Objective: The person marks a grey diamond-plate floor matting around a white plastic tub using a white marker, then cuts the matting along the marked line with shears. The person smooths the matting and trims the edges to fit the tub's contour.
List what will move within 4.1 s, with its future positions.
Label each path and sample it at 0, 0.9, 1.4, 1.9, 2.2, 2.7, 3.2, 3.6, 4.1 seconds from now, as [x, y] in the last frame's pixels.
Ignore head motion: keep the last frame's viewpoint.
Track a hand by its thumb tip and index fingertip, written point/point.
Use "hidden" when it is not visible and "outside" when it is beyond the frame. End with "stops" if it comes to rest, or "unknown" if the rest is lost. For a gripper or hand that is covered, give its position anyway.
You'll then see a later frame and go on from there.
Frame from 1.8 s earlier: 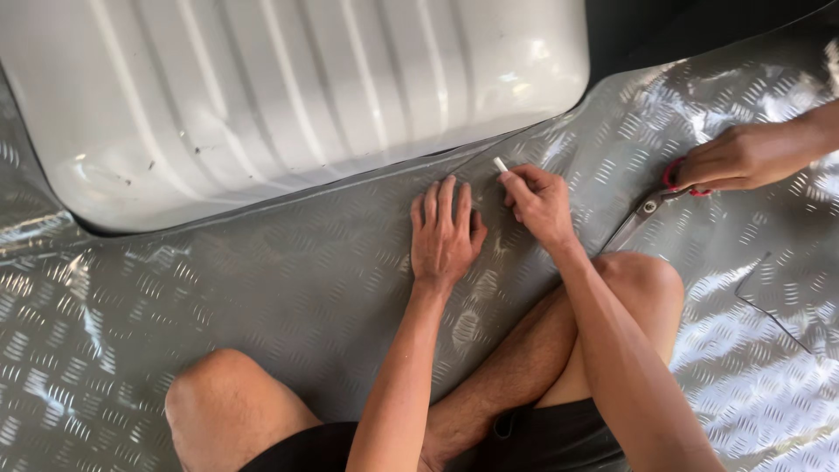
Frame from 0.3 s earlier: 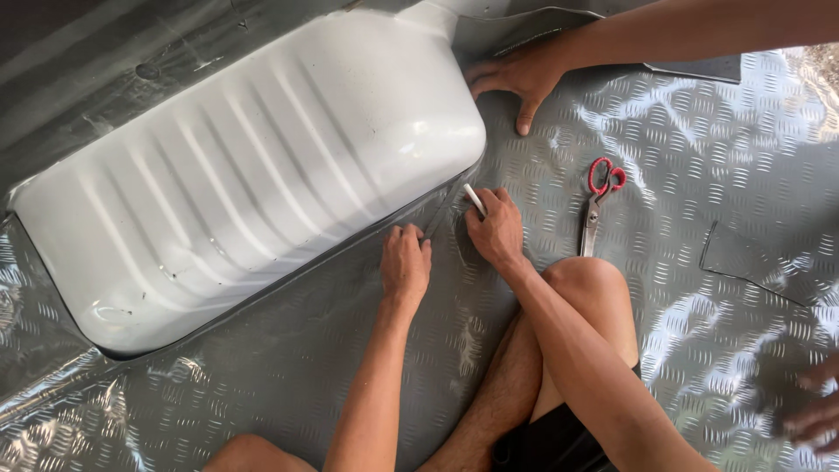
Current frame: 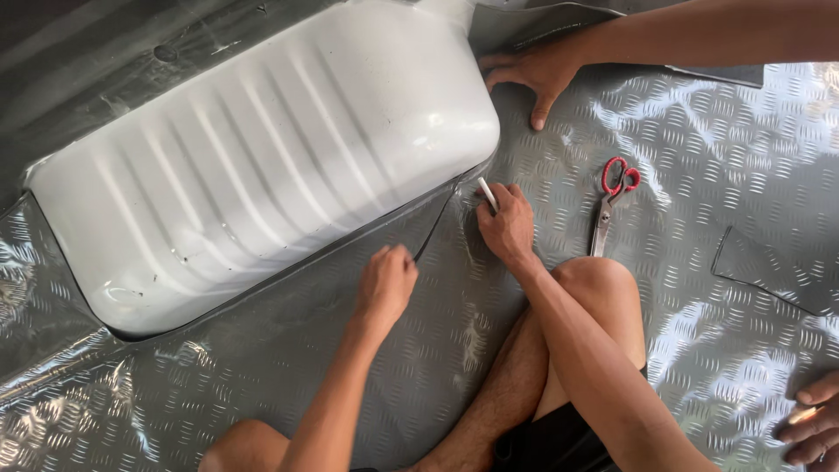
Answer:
white marker: [489, 197] [470, 199] [460, 200] [483, 180] [456, 212] [419, 215] [427, 200] [399, 221] [335, 305]
right hand: [486, 200]/[483, 189] [479, 190]/[477, 187] [481, 210]/[465, 174] [508, 185]/[486, 150] [485, 212]/[455, 177] [444, 222]/[410, 191] [447, 221]/[423, 181] [414, 237]/[402, 221] [513, 204]/[497, 184]

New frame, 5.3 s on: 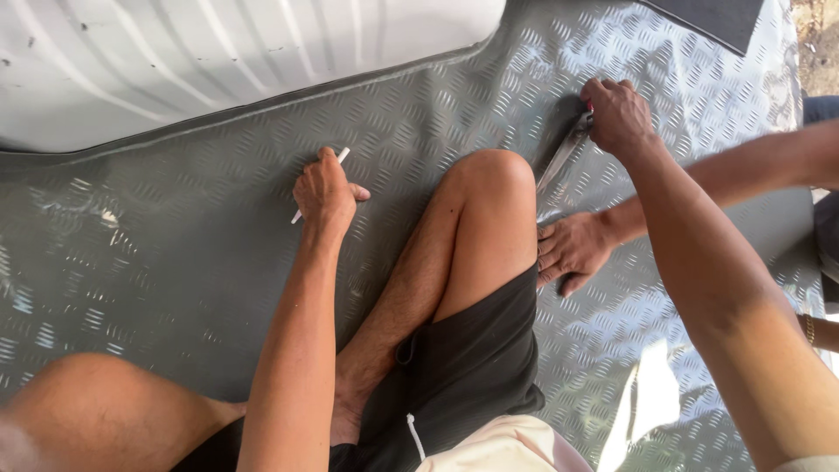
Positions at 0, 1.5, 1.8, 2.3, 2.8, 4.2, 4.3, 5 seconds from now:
white marker: [321, 185] [296, 176] [301, 172] [305, 182] [263, 172] [262, 167] stops
red-handled shears: [578, 131] [550, 159] stops
left hand: [360, 186]/[334, 169] [349, 162]/[321, 134] [350, 158]/[323, 132] [352, 174]/[339, 141] [316, 199]/[319, 168] [308, 185]/[319, 158] stops
right hand: [593, 120]/[583, 92] [450, 104]/[466, 58] [470, 122]/[479, 97] [501, 272]/[506, 238] [478, 288]/[476, 253] [409, 254]/[460, 256] [406, 255]/[456, 258] [402, 261]/[452, 262]

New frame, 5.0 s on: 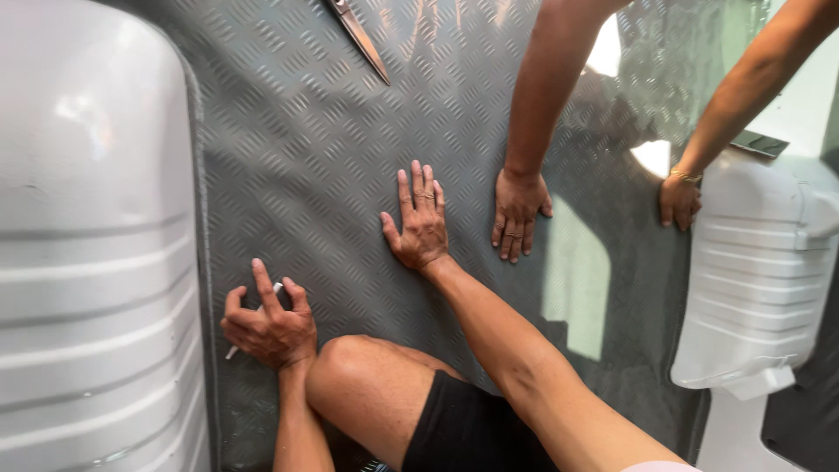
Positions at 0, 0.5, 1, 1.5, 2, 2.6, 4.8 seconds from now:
white marker: [254, 320] [254, 317] [257, 311] [250, 301] [333, 399] [303, 411] [314, 358]
left hand: [283, 280]/[256, 263] [279, 281]/[255, 261] [283, 274]/[259, 255] [274, 265]/[249, 251] [343, 350]/[313, 353] [288, 382]/[264, 389] [308, 333]/[283, 327]
right hand: [386, 216]/[406, 171] [386, 210]/[406, 167] [390, 204]/[408, 163] [404, 259]/[406, 213] [390, 247]/[387, 205] [322, 351]/[286, 323] [307, 329]/[293, 292]

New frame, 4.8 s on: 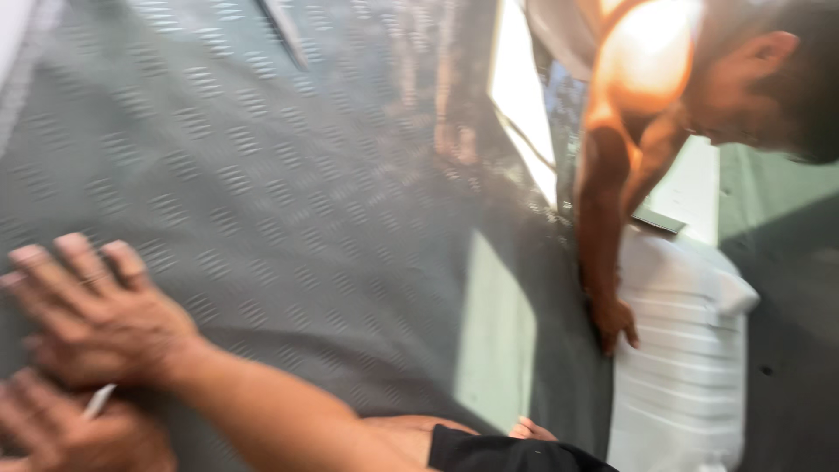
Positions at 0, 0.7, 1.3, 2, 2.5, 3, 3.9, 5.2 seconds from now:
white marker: [96, 404] [82, 433] [86, 432] [86, 438] [79, 446] [107, 423] [95, 443] [90, 414]
left hand: [93, 360]/[62, 351] [85, 376]/[31, 360] [78, 386]/[23, 360] [78, 397]/[31, 365] [74, 411]/[47, 378] [70, 418]/[50, 388] [91, 408]/[56, 367] [99, 361]/[35, 351]
right hand: [105, 360]/[101, 303] [79, 320]/[60, 263] [20, 134]/[56, 65] [115, 121]/[113, 63] [270, 132]/[252, 91] [284, 143]/[271, 101] [265, 130]/[240, 84] [252, 117]/[223, 67]

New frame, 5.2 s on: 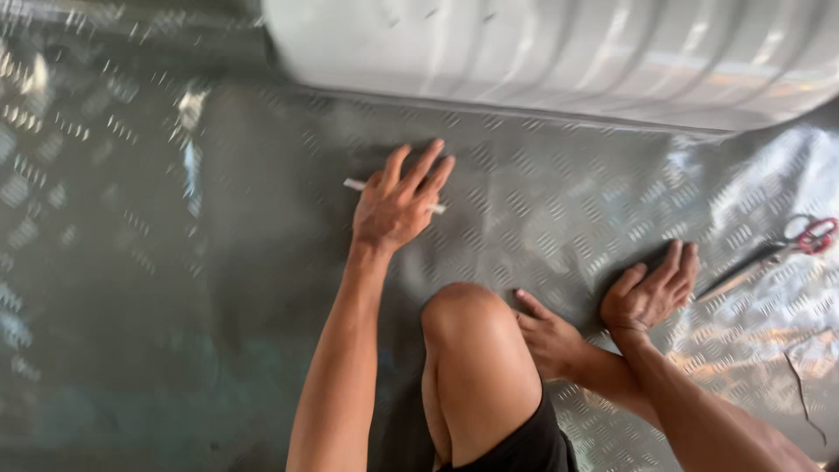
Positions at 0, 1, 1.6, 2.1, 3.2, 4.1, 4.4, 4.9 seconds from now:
white marker: [395, 197] [442, 187] [480, 195] [476, 192] [558, 192] [389, 125] [411, 122] [339, 114]
left hand: [432, 193]/[448, 162] [466, 164]/[472, 131] [499, 171]/[514, 135] [493, 174]/[505, 133] [380, 106]/[311, 75] [366, 120]/[309, 80] [366, 119]/[311, 78] [355, 118]/[297, 82]
right hand: [640, 265]/[682, 242] [565, 197]/[621, 164] [554, 182]/[611, 148] [563, 170]/[616, 136] [530, 184]/[528, 169] [410, 127]/[408, 109] [417, 126]/[430, 116] [334, 111]/[331, 98]

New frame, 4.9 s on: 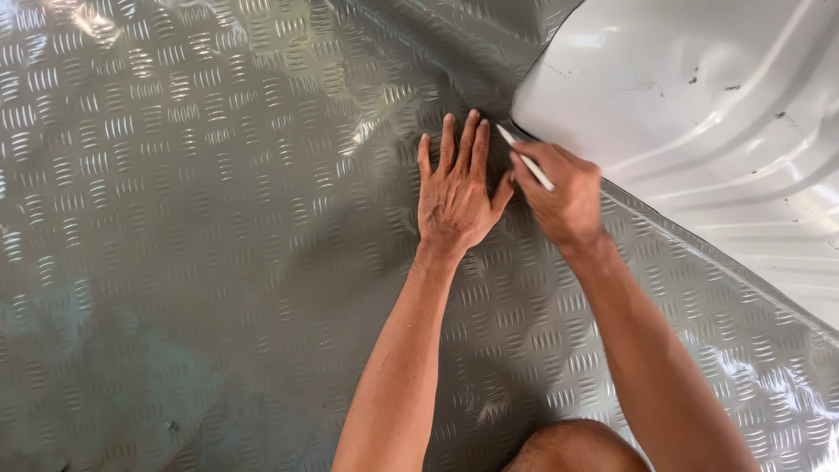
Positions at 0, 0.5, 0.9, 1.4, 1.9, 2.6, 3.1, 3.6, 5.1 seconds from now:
white marker: [526, 157] [692, 266] [736, 291] outside [707, 427] [662, 400] stops
left hand: [511, 175]/[481, 123] [504, 175]/[478, 123] [637, 296]/[638, 241] [627, 293]/[629, 240] [618, 284]/[622, 232] [629, 304]/[629, 265] [756, 411]/[789, 373] [787, 414]/[817, 364] [809, 410]/[830, 360]
right hand: [514, 156]/[519, 144] [669, 255]/[674, 245] [698, 284]/[704, 271] outside [663, 390]/[679, 407] outside outside outside outside

